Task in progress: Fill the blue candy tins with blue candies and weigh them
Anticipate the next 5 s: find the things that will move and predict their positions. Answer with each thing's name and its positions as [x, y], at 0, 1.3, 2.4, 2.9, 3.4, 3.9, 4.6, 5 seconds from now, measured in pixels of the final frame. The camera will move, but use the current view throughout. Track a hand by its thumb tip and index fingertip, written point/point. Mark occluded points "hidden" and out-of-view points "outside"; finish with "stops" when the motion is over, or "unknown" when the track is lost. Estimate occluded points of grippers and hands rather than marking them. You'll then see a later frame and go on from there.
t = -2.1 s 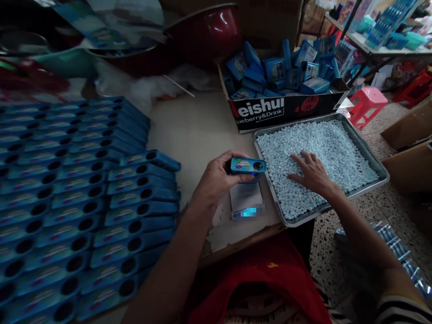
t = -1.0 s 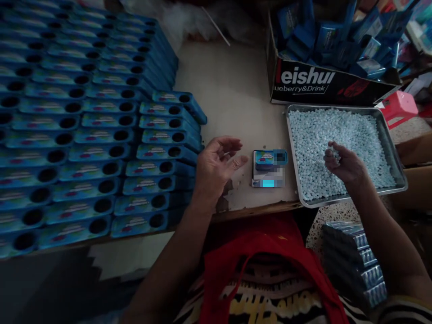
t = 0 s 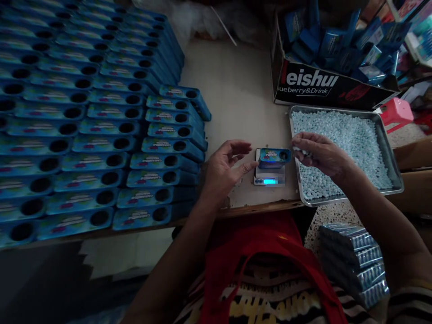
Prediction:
handful of pale blue candies: [301, 152] [326, 157] [294, 147] [309, 130] hidden hidden hidden hidden
left hand: [259, 163]/[248, 146] [251, 156]/[242, 148] [247, 159]/[239, 149] [249, 156]/[241, 151] [251, 158]/[242, 152] [250, 158]/[242, 153] [254, 158]/[244, 153] [259, 162]/[246, 153]
right hand: [289, 140]/[294, 147] [318, 148]/[322, 144] [281, 160]/[281, 154] [301, 121]/[308, 125] [295, 109]/[294, 126] [277, 120]/[273, 126] [323, 136]/[326, 137] [289, 150]/[293, 148]

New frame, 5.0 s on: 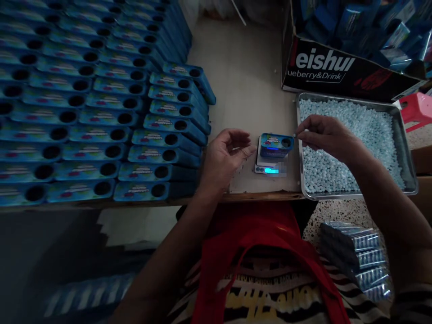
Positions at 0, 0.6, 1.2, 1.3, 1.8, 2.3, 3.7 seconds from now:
left hand: [259, 148]/[247, 138] [254, 150]/[244, 139] [251, 153]/[242, 141] [250, 151]/[241, 141] [256, 153]/[245, 142] [255, 151]/[246, 140] [270, 152]/[279, 129]
right hand: [291, 135]/[297, 136] [292, 138]/[286, 143] [309, 131]/[298, 131] [315, 142]/[308, 134] [332, 145]/[331, 144] [315, 133]/[318, 129] [333, 123]/[332, 120]

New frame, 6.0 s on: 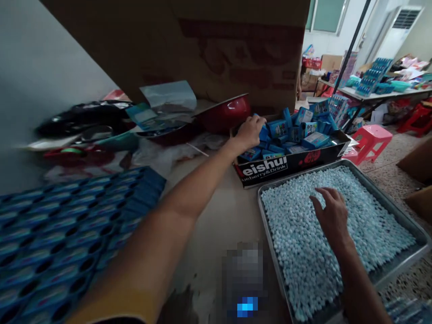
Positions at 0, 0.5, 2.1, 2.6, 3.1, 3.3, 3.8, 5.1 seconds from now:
blue candy tin: hidden hidden [277, 236] [280, 209] [302, 214] stops
handful of pale blue candies: hidden hidden hidden hidden [331, 227] [337, 226] [331, 205] [323, 211]
right hand: [312, 195]/[314, 190] [308, 197]/[310, 193] [262, 247]/[278, 248] unknown

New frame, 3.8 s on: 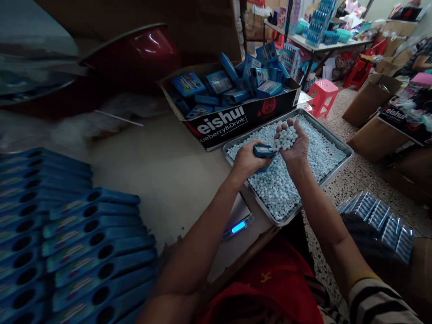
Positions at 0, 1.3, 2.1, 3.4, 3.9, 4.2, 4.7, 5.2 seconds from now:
blue candy tin: [264, 153] [264, 151] [250, 151] [258, 155] [246, 168] [239, 165] [261, 162] [267, 160]
left hand: [270, 163]/[267, 149] [272, 159]/[267, 146] [259, 159]/[253, 146] [270, 165]/[262, 150] [259, 181]/[252, 164] [253, 178]/[244, 163] [273, 172]/[265, 159] [277, 169]/[270, 156]
right hand: [293, 115]/[287, 120] [292, 109]/[277, 116] [265, 157]/[269, 160] [299, 147]/[298, 151] [264, 191]/[267, 180] [272, 153]/[274, 158] [287, 114]/[282, 139] [299, 114]/[291, 135]

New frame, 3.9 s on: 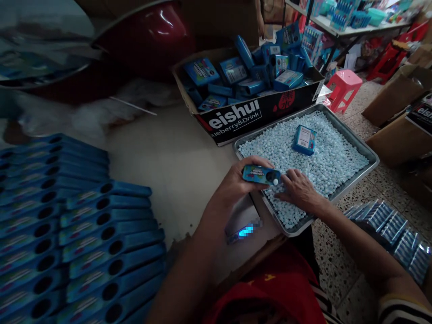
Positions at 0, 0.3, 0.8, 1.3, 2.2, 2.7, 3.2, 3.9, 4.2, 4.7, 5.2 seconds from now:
blue candy tin: [261, 176] [253, 170] [277, 166] [283, 164] [227, 211] [222, 218] [222, 218] [240, 189] [262, 178] [267, 176] [230, 209]
left hand: [275, 189]/[268, 169] [267, 184]/[258, 166] [289, 178]/[280, 162] [293, 175]/[286, 159] [246, 216]/[231, 200] [193, 231]/[177, 218] [196, 240]/[178, 224] [250, 195]/[238, 185] [270, 181]/[260, 170] [276, 179]/[266, 167] [239, 213]/[226, 205]
right hand: [276, 194]/[279, 182] [289, 156]/[290, 160] [314, 114]/[303, 142] [327, 114]/[313, 138] [285, 175]/[286, 168] [287, 162]/[292, 166] [283, 155]/[286, 156] [270, 133]/[281, 151] [277, 128]/[271, 143] [290, 131]/[276, 132] [275, 190]/[268, 177]

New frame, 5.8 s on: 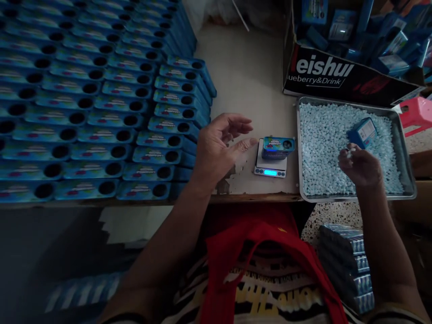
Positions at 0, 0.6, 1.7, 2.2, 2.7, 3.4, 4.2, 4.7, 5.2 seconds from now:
blue candy tin: [278, 147] [278, 147] [284, 136] [204, 51] [197, 61] stops
blue candy tin: [362, 133] [362, 133] [362, 133] [362, 133] [354, 139] [347, 138] [339, 135] [329, 130] [334, 123]
handful of pale blue candies: hidden hidden hidden hidden hidden hidden [352, 139] [368, 128] [372, 120]
left hand: [265, 138]/[250, 124] [264, 154]/[256, 130] [282, 135]/[288, 126] [242, 45]/[218, 49] [326, 115]/[326, 105] unknown
right hand: [350, 151]/[351, 152] [339, 150]/[345, 147] [310, 123]/[308, 126] [378, 143]/[369, 146] [356, 133]/[362, 142] [353, 119]/[349, 118] [360, 126]/[358, 127] [390, 115]/[388, 105] [396, 106]/[393, 98]

